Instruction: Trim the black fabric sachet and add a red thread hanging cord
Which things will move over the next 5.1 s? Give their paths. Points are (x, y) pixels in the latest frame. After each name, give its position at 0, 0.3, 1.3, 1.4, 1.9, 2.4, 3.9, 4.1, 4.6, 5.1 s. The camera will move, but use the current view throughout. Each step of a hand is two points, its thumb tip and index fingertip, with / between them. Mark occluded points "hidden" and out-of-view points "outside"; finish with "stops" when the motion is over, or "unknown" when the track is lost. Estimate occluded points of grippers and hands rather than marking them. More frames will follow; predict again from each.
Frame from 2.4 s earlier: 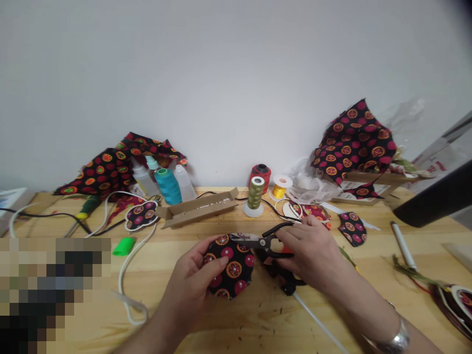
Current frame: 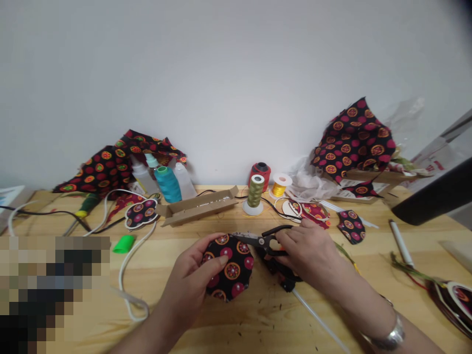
black patterned octagonal fabric sachet: (228, 267) (232, 270) (226, 263) (226, 263) (228, 267) (228, 267) (247, 312) (246, 312) (246, 313) (247, 315)
black scissors: (267, 242) (281, 231) (266, 239) (266, 239) (268, 240) (268, 239) (276, 260) (282, 253) (269, 277) (284, 253)
left hand: (234, 253)/(230, 236) (237, 256)/(235, 240) (230, 248)/(228, 234) (231, 248)/(229, 235) (235, 253)/(231, 239) (234, 252)/(229, 238) (255, 298)/(261, 280) (256, 297)/(261, 279) (253, 300)/(262, 280) (254, 301)/(260, 284)
right hand: (274, 251)/(280, 247) (270, 240)/(282, 242) (275, 252)/(273, 231) (274, 252)/(273, 231) (278, 251)/(275, 232) (278, 248)/(276, 234) (268, 267)/(267, 266) (261, 265)/(268, 261) (267, 272)/(262, 278) (271, 255)/(276, 256)

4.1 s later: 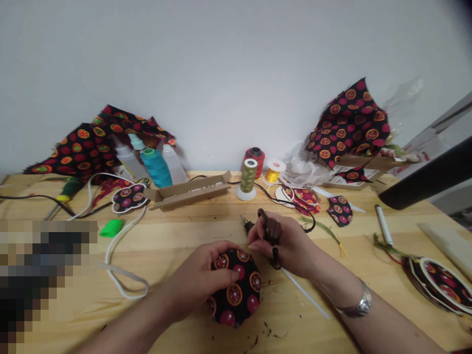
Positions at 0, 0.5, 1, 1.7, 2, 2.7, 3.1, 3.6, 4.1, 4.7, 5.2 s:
black patterned octagonal fabric sachet: (235, 287) (235, 288) (236, 290) (235, 293) (235, 281) (220, 242) (221, 244) (233, 275) (231, 284) (223, 252) (226, 250)
black scissors: (271, 234) (258, 256) (274, 234) (240, 277) (259, 241) (279, 271) (284, 242) (261, 238) (248, 264) (291, 225) (270, 229)
left hand: (245, 274)/(250, 258) (242, 277)/(251, 259) (243, 278)/(250, 263) (251, 280)/(261, 267) (245, 270)/(249, 258) (223, 239)/(223, 223) (225, 233)/(226, 225) (242, 260)/(246, 252) (245, 271)/(251, 262) (229, 236)/(228, 227) (231, 242)/(231, 227)
right hand: (251, 245)/(257, 241) (256, 251)/(252, 256) (261, 237)/(266, 237) (257, 259)/(250, 264) (262, 241)/(256, 241) (269, 299)/(275, 291) (262, 263)/(273, 257) (249, 248)/(254, 243) (261, 256)/(253, 258) (260, 245)/(278, 238) (244, 248)/(258, 241)

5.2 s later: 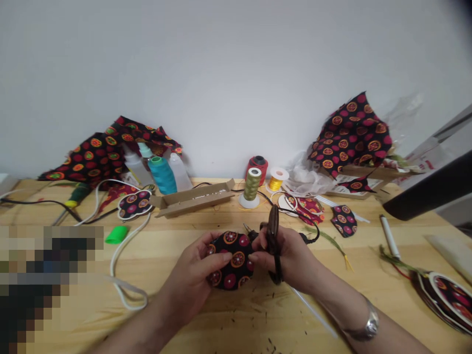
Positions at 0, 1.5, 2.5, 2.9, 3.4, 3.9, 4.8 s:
black patterned octagonal fabric sachet: (230, 260) (216, 250) (220, 254) (227, 264) (229, 267) (228, 264) (222, 252)
black scissors: (274, 239) (268, 229) (271, 229) (272, 244) (265, 251) (265, 248) (276, 237)
left hand: (236, 252)/(236, 236) (225, 238)/(226, 230) (231, 244)/(233, 236) (239, 252)/(240, 240) (244, 257)/(245, 244) (239, 251)/(242, 240) (230, 237)/(233, 230)
right hand: (249, 259)/(262, 252) (270, 241)/(279, 227) (261, 242)/(269, 234) (253, 248)/(256, 243) (266, 255)/(258, 251) (269, 255)/(261, 249) (258, 244)/(268, 242)

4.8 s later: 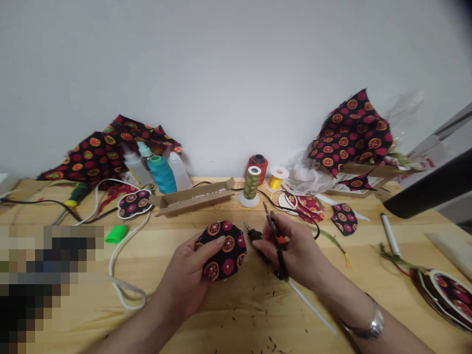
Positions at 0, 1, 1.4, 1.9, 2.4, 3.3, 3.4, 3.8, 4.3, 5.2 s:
black patterned octagonal fabric sachet: (222, 251) (248, 285) (232, 262) stops
black scissors: (276, 236) (280, 238) (270, 237) (264, 239) (263, 238) (263, 238) (263, 239) (265, 246) (262, 239) (263, 235)
left hand: (230, 236)/(233, 229) (245, 268)/(255, 253) (237, 248)/(242, 236) (233, 244)/(236, 229) stops
right hand: (258, 242)/(268, 241) (259, 256)/(263, 249) (261, 250)/(273, 239) (267, 245)/(278, 246) (265, 244)/(278, 243) (263, 247)/(278, 245) (262, 248)/(278, 247) (261, 255)/(281, 258) (263, 253)/(274, 241) (271, 240)/(278, 239)

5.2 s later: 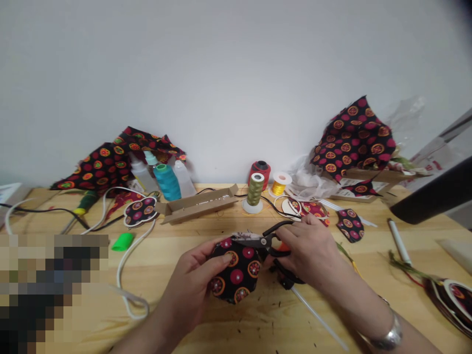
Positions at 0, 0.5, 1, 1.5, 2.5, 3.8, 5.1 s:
black patterned octagonal fabric sachet: (235, 269) (236, 269) (235, 269) (235, 268) (232, 260) (232, 267) (233, 266)
black scissors: (268, 243) (268, 244) (268, 244) (269, 245) (284, 227) outside (298, 259)
right hand: (276, 247)/(284, 247) (277, 250)/(285, 250) (275, 252)/(285, 252) (271, 257)/(284, 255) (273, 239)/(294, 239) outside (266, 250)/(275, 257)

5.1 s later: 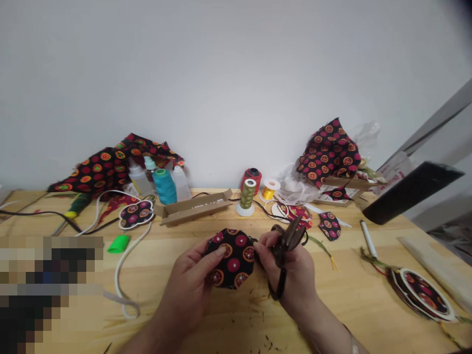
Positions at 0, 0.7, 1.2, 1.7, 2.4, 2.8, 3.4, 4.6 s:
black patterned octagonal fabric sachet: (230, 259) (228, 255) (234, 272) (256, 271) (237, 282) (230, 270) (229, 271) (223, 261)
black scissors: (284, 251) (280, 265) (276, 246) (302, 246) (283, 246) (273, 260) (272, 260) (345, 247)
left hand: (231, 246)/(236, 236) (227, 244)/(231, 234) (230, 249)/(230, 241) (214, 240)/(215, 259) (240, 259)/(248, 262) (233, 248)/(238, 244) (233, 249)/(238, 245) (223, 238)/(227, 234)
right hand: (258, 244)/(265, 250) (251, 269)/(261, 271) (250, 256)/(260, 255) (270, 253)/(282, 252) (261, 254)/(269, 253) (267, 271)/(278, 265) (270, 263)/(288, 269) (340, 254)/(355, 267)

